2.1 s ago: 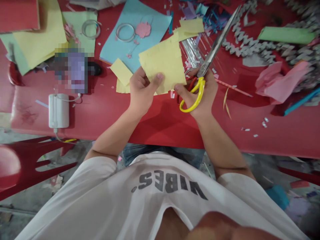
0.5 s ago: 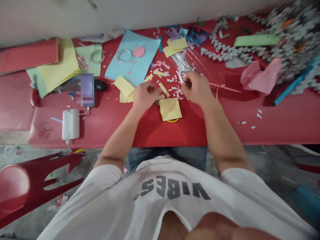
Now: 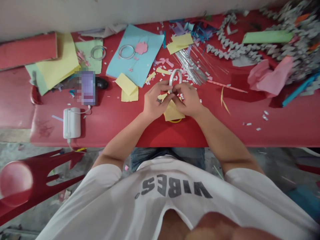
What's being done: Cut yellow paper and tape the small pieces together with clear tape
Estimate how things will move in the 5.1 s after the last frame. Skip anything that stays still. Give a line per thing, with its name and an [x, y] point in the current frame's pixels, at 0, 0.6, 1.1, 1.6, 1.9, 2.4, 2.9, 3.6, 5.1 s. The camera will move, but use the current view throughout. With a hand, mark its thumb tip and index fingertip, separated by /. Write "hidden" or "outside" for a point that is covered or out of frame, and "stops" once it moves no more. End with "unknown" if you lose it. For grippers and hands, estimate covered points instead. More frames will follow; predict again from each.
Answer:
thin tape roll: [175, 80] [176, 82] [182, 83] [185, 85] [182, 87] [191, 79] [189, 80] [180, 85] [202, 90]
left hand: [173, 96]/[172, 89] [174, 97]/[171, 76] [175, 96]/[168, 85] [175, 96]/[170, 91] [170, 90]/[163, 81] [175, 102]/[178, 84] [177, 103]/[178, 81] [175, 93]/[170, 97] [173, 106]/[183, 89]
right hand: [173, 96]/[172, 93] [172, 101]/[171, 97] [179, 94]/[184, 88] [195, 78]/[186, 73] [189, 88]/[181, 89] [177, 92]/[179, 93] [174, 89]/[179, 91] [169, 95]/[174, 95] [184, 94]/[193, 87]

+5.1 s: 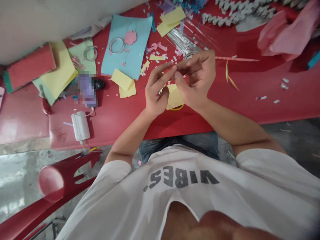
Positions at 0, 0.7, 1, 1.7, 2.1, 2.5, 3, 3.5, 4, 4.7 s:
small piece of tape: [175, 67] [179, 66] [177, 64] [178, 67] [177, 66] [165, 59] [170, 64] [170, 67] [171, 66] [171, 64]
left hand: [168, 90]/[176, 69] [172, 86]/[180, 70] [171, 86]/[177, 68] [171, 87]/[178, 70] [172, 87]/[176, 69] [160, 80]/[164, 59] [159, 80]/[165, 65] [166, 85]/[172, 71] [171, 86]/[169, 67] [164, 82]/[170, 66]
right hand: [177, 74]/[187, 64] [181, 69]/[195, 63] [180, 68]/[190, 61] [181, 67]/[189, 59] [179, 70]/[190, 59] [180, 66]/[177, 63] [175, 67]/[171, 66] [172, 74]/[170, 72] [177, 69]/[177, 70] [174, 69]/[169, 68]

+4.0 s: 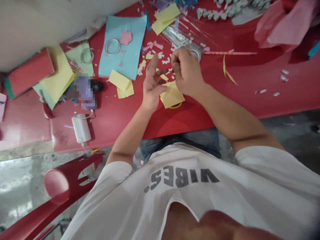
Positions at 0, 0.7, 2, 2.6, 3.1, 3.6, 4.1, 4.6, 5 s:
small piece of tape: [166, 64] [166, 62] [163, 71] [164, 71] [165, 64] [164, 58] [163, 52] [162, 53] [160, 54]
left hand: [167, 84]/[164, 64] [160, 80]/[165, 63] [162, 72]/[161, 72] [161, 74]/[161, 71] [161, 78]/[162, 69] [172, 92]/[168, 71] [165, 76]/[167, 72] [165, 75]/[162, 73] [165, 78]/[164, 73]
right hand: [173, 67]/[173, 67] [169, 67]/[165, 66] [164, 69]/[166, 74] [161, 69]/[167, 75] [165, 65]/[165, 70] [177, 74]/[176, 68] [166, 83]/[163, 55] [165, 77]/[165, 55] [164, 80]/[164, 56]

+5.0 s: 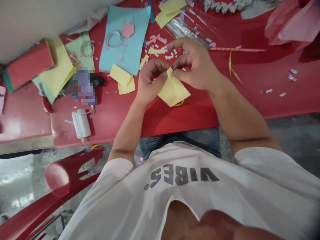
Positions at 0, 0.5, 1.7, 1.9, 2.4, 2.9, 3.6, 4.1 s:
folded yellow paper: [173, 89] [174, 85] [173, 86] [172, 85] [177, 85] [176, 84] [173, 82] [173, 80]
small piece of tape: [165, 47] [166, 48] [166, 48] [166, 48] [169, 54] [170, 62] [170, 68] hidden
left hand: [168, 74]/[167, 68] [169, 76]/[166, 66] [169, 76]/[169, 75] [172, 76]/[167, 69] [171, 76]/[168, 75] [172, 78]/[169, 74] [169, 74]/[165, 72] [169, 70]/[164, 64]
right hand: [168, 76]/[168, 50] [168, 73]/[169, 52] [175, 73]/[167, 53] [173, 74]/[167, 52] [173, 74]/[170, 56] [177, 69]/[174, 63] [175, 74]/[173, 74] [171, 77]/[167, 72]

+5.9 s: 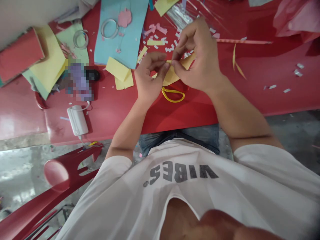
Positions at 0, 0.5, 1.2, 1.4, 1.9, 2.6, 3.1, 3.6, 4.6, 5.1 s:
folded yellow paper: [175, 72] [175, 74] [172, 87] stops
thin tape roll: [192, 52] [192, 52] [190, 44] [180, 42] [179, 45] [179, 50] [197, 44] hidden hidden hidden
small piece of tape: hidden hidden hidden hidden hidden hidden [151, 51] [171, 55] [178, 48] [166, 43]
left hand: [170, 64]/[165, 58] [166, 63]/[159, 58] [165, 71]/[163, 60] [174, 71]/[169, 45] [171, 65]/[159, 41] [167, 61]/[165, 63] [150, 50]/[151, 53] [165, 77]/[171, 51] [170, 77]/[176, 49] [163, 76]/[165, 44]
right hand: [179, 67]/[180, 49] [194, 29]/[191, 31] [188, 58]/[189, 54] [176, 64]/[182, 58] [169, 66]/[178, 62] [169, 67]/[181, 68] [181, 57]/[192, 57] [177, 60]/[177, 55] [182, 52]/[190, 50] [177, 59]/[179, 53]

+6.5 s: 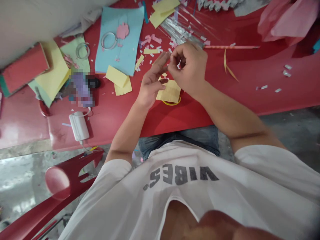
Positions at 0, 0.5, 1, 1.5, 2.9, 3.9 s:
folded yellow paper: [169, 91] [169, 91] [169, 91] [169, 91] [166, 85] [160, 76]
small piece of tape: [169, 55] [164, 64] [165, 59] [168, 60] [167, 55] [157, 65]
left hand: [165, 85]/[169, 55] [155, 81]/[163, 66] [155, 82]/[166, 58] [160, 84]/[169, 60] [161, 78]/[157, 76] [157, 68]/[158, 67]
right hand: [175, 63]/[174, 63] [167, 64]/[167, 67] [167, 64]/[162, 66] [170, 66]/[172, 66] [172, 59]/[167, 62] [159, 71]/[160, 62]

